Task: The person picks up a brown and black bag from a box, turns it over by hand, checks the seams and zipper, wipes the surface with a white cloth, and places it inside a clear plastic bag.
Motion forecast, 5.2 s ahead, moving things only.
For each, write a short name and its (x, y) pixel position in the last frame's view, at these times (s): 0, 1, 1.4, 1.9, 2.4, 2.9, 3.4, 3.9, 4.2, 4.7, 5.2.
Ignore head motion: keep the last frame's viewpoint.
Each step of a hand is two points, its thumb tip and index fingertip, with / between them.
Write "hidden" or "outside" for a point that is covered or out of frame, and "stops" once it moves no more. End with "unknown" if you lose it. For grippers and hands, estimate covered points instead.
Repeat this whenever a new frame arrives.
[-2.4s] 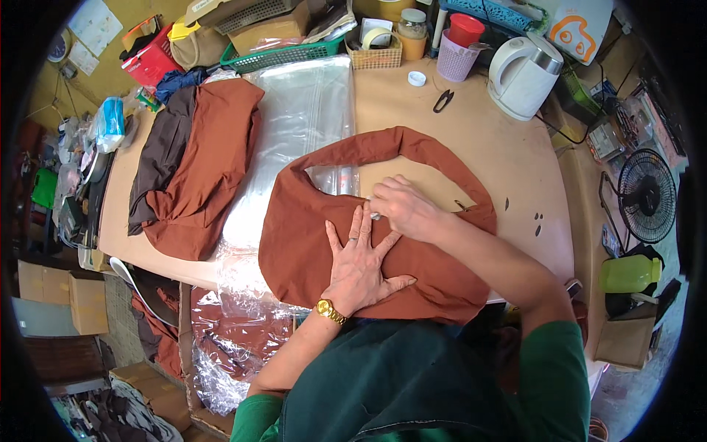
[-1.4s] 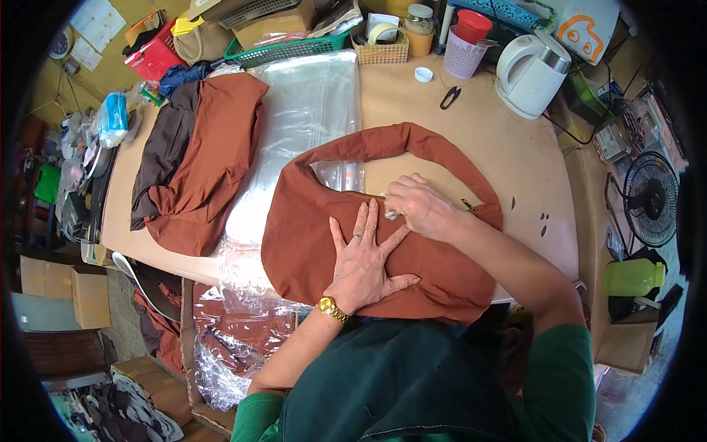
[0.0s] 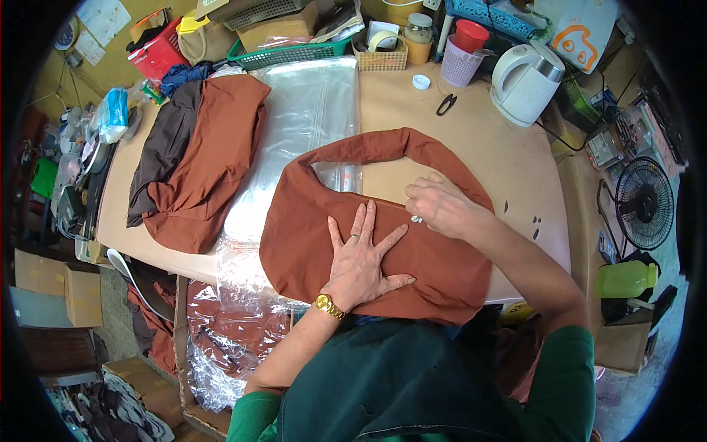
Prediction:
rust-brown fabric shoulder bag: (381, 256) (385, 260) (387, 260) (381, 263) (381, 265) (386, 272) (387, 280) (387, 279) (386, 280) (386, 281) (385, 271)
small white cloth: (416, 218) (389, 214) (377, 207) (380, 210) (400, 220) (423, 200) (386, 238) (384, 238) (383, 242) (386, 240) (377, 192)
left hand: (413, 279)/(403, 226) (413, 280)/(401, 227) (415, 277)/(399, 226) (412, 283)/(396, 229) (405, 282)/(393, 228) (379, 252)/(385, 227) (378, 265)/(381, 242) (376, 267)/(379, 243) (376, 267)/(379, 242) (376, 267)/(381, 236) (350, 195)/(314, 171)
right hand: (416, 216)/(412, 214) (396, 210)/(395, 209) (387, 211)/(382, 208) (394, 214)/(386, 215) (411, 220)/(405, 220) (423, 206)/(421, 201) (404, 237)/(396, 240) (401, 237)/(394, 240) (395, 238)/(393, 240) (392, 231)/(391, 231) (379, 182)/(374, 178)

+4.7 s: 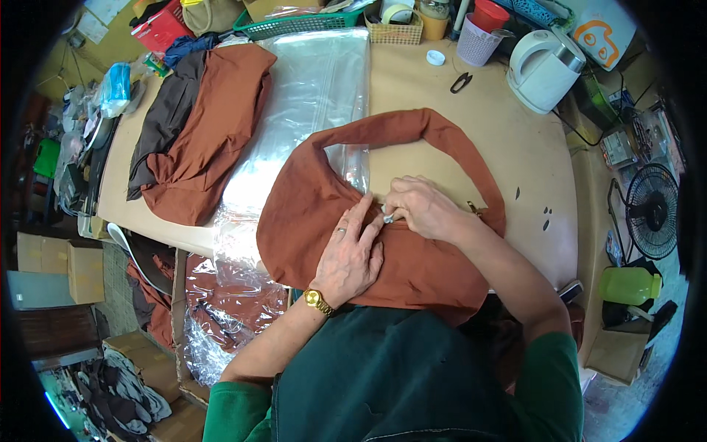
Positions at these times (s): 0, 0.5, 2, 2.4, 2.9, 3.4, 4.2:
rust-brown fabric shoulder bag: (387, 260) (385, 249) (407, 273) (410, 275) (409, 273) (409, 273) (346, 213)
small white cloth: (388, 217) (380, 165) (381, 208) (392, 211) (394, 181) (408, 155) hidden
left hand: (376, 245)/(383, 212) (351, 168)/(313, 141) (384, 224)/(369, 210) (384, 224)/(380, 214) (386, 224)/(377, 214) (381, 221)/(367, 205) (332, 217)/(328, 208)
right hand: (395, 208)/(394, 208) (382, 155)/(377, 151) (389, 194)/(389, 192) (401, 198)/(403, 198) (401, 184)/(402, 183) (425, 152)/(423, 146) (464, 114)/(471, 113)

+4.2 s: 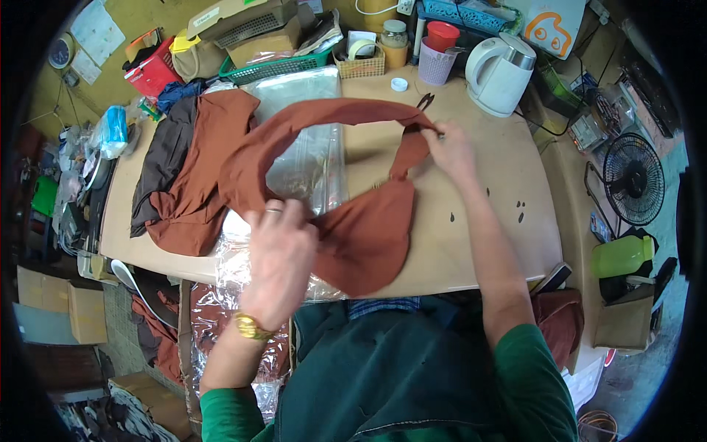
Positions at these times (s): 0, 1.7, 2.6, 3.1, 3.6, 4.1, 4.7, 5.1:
rust-brown fabric shoulder bag: (331, 232) (302, 252) (301, 255) (302, 255) (300, 256) stops
small white cloth: hidden (394, 194) (389, 221) (386, 207) (388, 208) (387, 217) (388, 223) (390, 223)
left hand: (319, 235)/(314, 227) (382, 254)/(385, 229) (385, 253)/(386, 230) (385, 252)/(387, 226) (386, 256)/(387, 231) (387, 254)/(387, 230) (384, 253)/(384, 225) (381, 249)/(382, 224)
right hand: (427, 132)/(433, 130) (398, 192)/(398, 192) (398, 218)/(396, 221) (396, 206)/(395, 209) (403, 206)/(397, 208) (397, 209)/(393, 210) (398, 218)/(395, 220) (396, 216)/(395, 220)

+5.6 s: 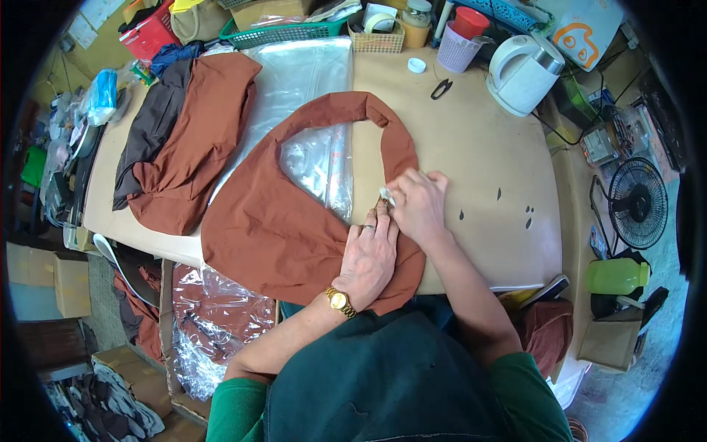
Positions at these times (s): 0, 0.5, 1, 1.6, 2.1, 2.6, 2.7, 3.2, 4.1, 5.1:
rust-brown fabric shoulder bag: (291, 240) (292, 238) (288, 241) (291, 237) (289, 240) (291, 239) (291, 238) (291, 238) (343, 225) (372, 257)
small white cloth: (387, 196) (386, 183) (396, 190) (397, 178) (385, 205) (391, 186) (395, 173) (424, 94) (421, 79) (421, 79)
left hand: (385, 241)/(386, 213) (384, 241)/(387, 212) (383, 244)/(389, 211) (385, 241)/(389, 213) (382, 242)/(390, 217) (383, 243)/(388, 218) (383, 242)/(388, 217) (385, 240)/(395, 203) (276, 275)/(278, 244) (311, 204)/(325, 189)
right hand: (397, 190)/(394, 192) (395, 182)/(393, 184) (406, 185)/(402, 188) (406, 180)/(402, 182) (397, 196)/(393, 196) (403, 184)/(396, 183) (401, 179)/(395, 179) (425, 108)/(429, 95) (427, 261)/(431, 245) (437, 180)/(419, 175)

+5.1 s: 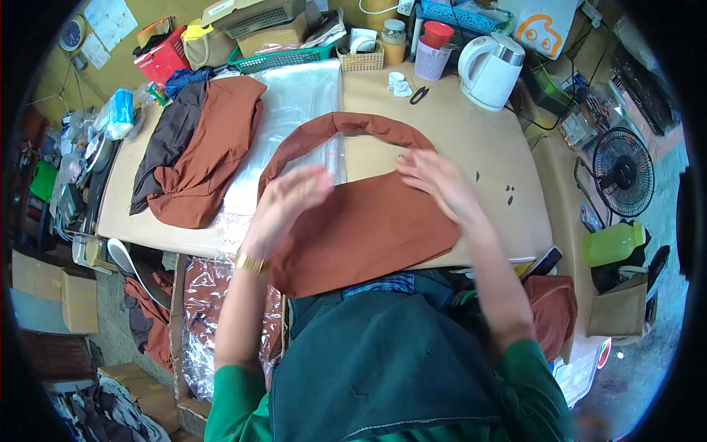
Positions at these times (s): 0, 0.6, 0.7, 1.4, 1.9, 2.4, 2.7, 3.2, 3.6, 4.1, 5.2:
rust-brown fabric shoulder bag: (365, 230) (369, 220) (369, 220) (309, 188) (304, 185) (302, 185) (299, 185) (308, 179) (311, 179) (314, 178) (320, 171)
left hand: (311, 184)/(323, 176) (261, 178)/(272, 170) (259, 180)/(272, 170) (313, 56)/(322, 62) (381, 196)/(387, 196) (367, 177)/(353, 193) (378, 189)/(360, 196) (371, 224)/(351, 234) (367, 224)/(349, 232) (369, 210)/(350, 222) (364, 225)/(355, 226)
right hand: (415, 163)/(402, 164) (468, 155)/(437, 142) (468, 156)/(440, 141) (337, 265)/(341, 222) (406, 169)/(397, 182) (397, 170)/(390, 179) (388, 174)/(379, 178) (400, 165)/(388, 170) (380, 197)/(374, 206) (378, 222)/(371, 215) (400, 179)/(391, 178)

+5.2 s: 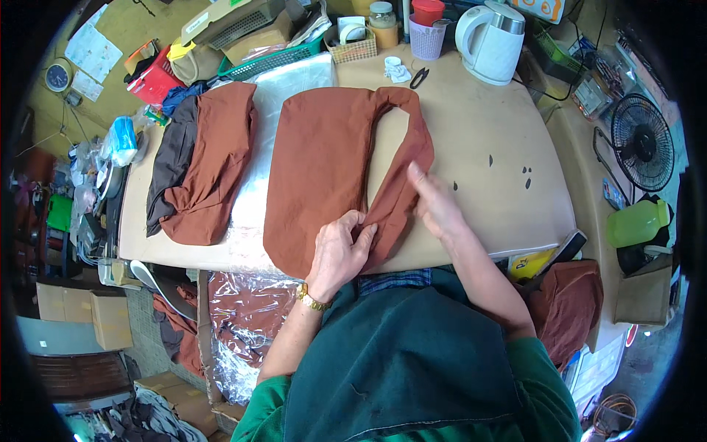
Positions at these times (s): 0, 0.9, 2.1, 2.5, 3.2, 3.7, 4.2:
rust-brown fabric shoulder bag: (323, 175) (329, 167) (404, 189) (392, 201) (369, 125) (388, 210) (388, 210)
left hand: (374, 227)/(366, 227) (378, 217)/(370, 218) (308, 232)/(311, 219) (311, 246)/(316, 231) (206, 118)/(212, 105) (341, 241)/(323, 198) (342, 157)/(348, 147)
right hand: (408, 173)/(400, 172) (411, 206)/(402, 202) (494, 232)/(492, 226) (473, 261)/(475, 246) (537, 45)/(532, 43) (472, 217)/(476, 180) (435, 134)/(420, 138)

